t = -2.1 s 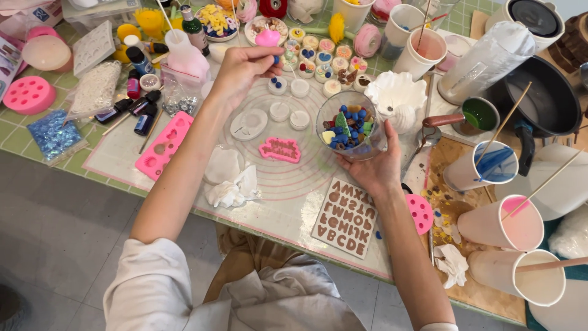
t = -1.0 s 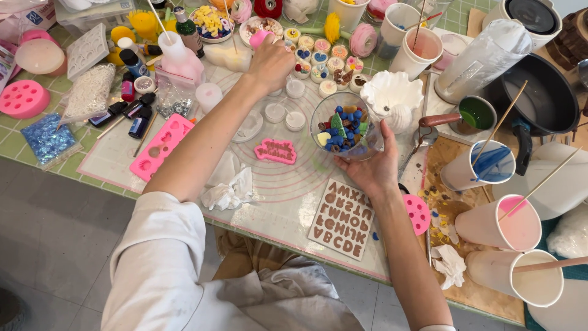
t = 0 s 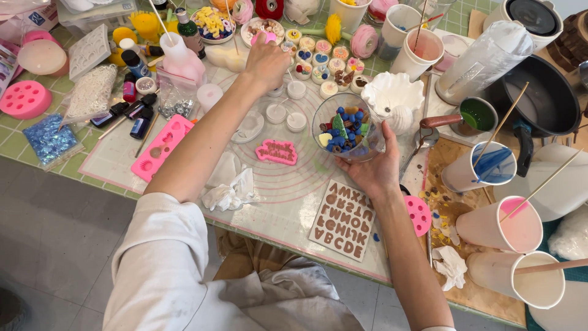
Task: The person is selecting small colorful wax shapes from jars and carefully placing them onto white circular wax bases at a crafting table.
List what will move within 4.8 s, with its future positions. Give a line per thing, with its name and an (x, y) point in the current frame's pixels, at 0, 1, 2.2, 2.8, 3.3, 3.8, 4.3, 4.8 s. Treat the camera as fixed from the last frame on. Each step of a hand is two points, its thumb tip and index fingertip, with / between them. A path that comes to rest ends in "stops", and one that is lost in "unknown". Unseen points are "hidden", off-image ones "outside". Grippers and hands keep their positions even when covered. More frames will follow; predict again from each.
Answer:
left hand: (271, 72)/(275, 72) (275, 80)/(277, 75) (277, 72)/(281, 73) (276, 69)/(278, 67) (272, 83)/(265, 78) (274, 82)/(267, 78) (266, 75)/(264, 72) (271, 81)/(278, 77)

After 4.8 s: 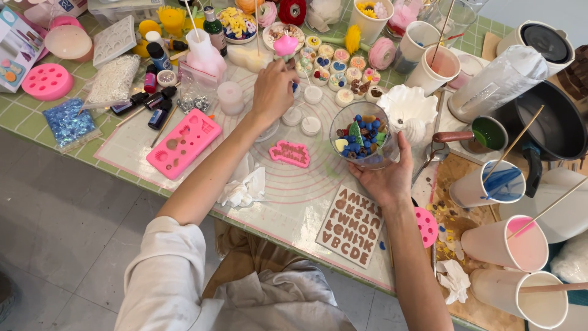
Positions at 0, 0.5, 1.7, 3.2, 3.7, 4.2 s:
glass jar of blue and multicolored wax shapes: (362, 135) (380, 130) (368, 127) (268, 76) (262, 68) (262, 68)
left hand: (290, 87)/(298, 85) (292, 95)/(284, 69) (375, 164)/(360, 63) (284, 73)/(254, 16) (307, 75)/(320, 56) (305, 78)/(318, 49)
right hand: (404, 135)/(363, 129) (419, 135)/(373, 124) (400, 135)/(354, 128) (422, 129)/(378, 116) (423, 131)/(381, 116) (425, 132)/(385, 116)

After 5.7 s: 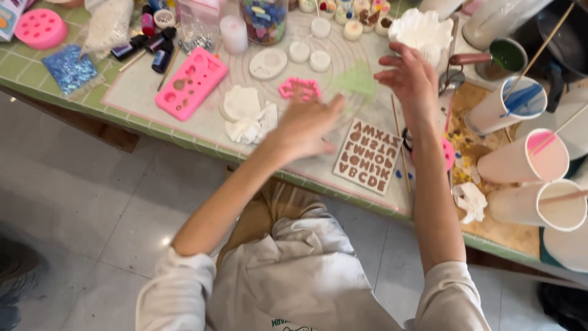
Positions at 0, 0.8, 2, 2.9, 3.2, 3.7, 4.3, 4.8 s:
left hand: (330, 151)/(338, 100) (317, 124)/(316, 121) (314, 138)/(310, 136) (309, 147)/(309, 143) (309, 144)/(308, 141) (304, 146)/(307, 142) (308, 143)/(308, 139) (313, 142)/(311, 138)
right hand: (410, 54)/(394, 45) (320, 143)/(324, 133) (319, 145)/(322, 139) stops

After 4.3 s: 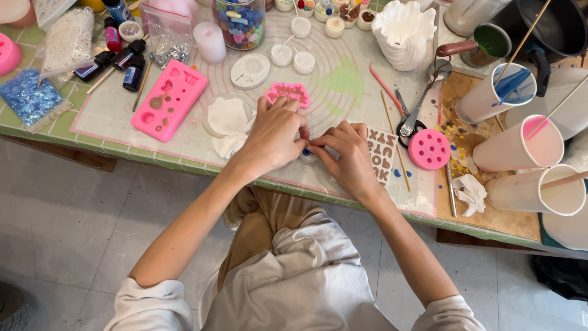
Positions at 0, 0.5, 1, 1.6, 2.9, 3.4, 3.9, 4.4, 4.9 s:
small blue wax berry: hidden hidden hidden (307, 151) hidden hidden (309, 148) (302, 122) hidden
round white wax base with blue berries: (308, 154) (308, 153) (308, 154) (309, 153) (308, 149) (307, 149) (313, 148) (307, 119) hidden
left hand: (302, 147)/(301, 142) (307, 145)/(304, 141) (307, 144)/(302, 140) (303, 150)/(302, 146) (304, 135)/(299, 128) (297, 131)/(293, 129) (307, 162)/(322, 136) (304, 136)/(321, 107) (288, 11)/outside
right hand: (310, 151)/(313, 145) (312, 150)/(314, 142) (311, 150)/(312, 143) (311, 149)/(313, 143) (313, 145)/(313, 139) (312, 147)/(310, 138) (355, 118)/(351, 106) (369, 97)/(365, 90) (376, 95)/(371, 87)

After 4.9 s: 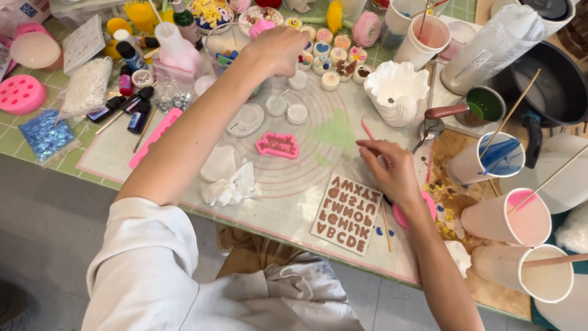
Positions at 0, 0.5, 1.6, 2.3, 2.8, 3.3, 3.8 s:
plain round white wax base: (298, 80) (298, 80) (298, 80) (304, 80) (308, 80) (302, 114) (307, 178)
left hand: (287, 64)/(301, 45) (285, 72)/(299, 37) (349, 101)/(366, 76) (323, 76)/(339, 50) (312, 91)/(296, 45) (304, 124)/(303, 82) (308, 191)/(313, 152)

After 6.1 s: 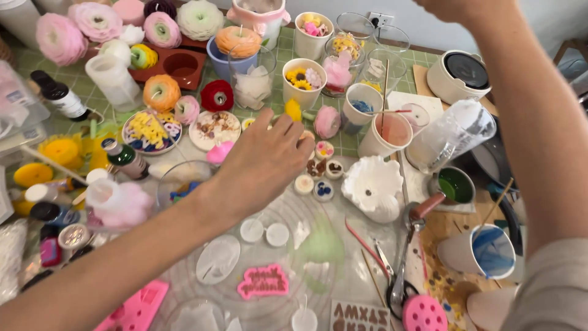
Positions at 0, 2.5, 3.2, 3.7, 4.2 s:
glass jar of yellow and pink wax shapes: (350, 40) hidden (347, 328) (372, 276) (404, 251)
left hand: (286, 157)/(293, 146) (333, 200)/(285, 127) (357, 319)/(306, 238) (369, 247)/(332, 184) (378, 246)/(356, 178)

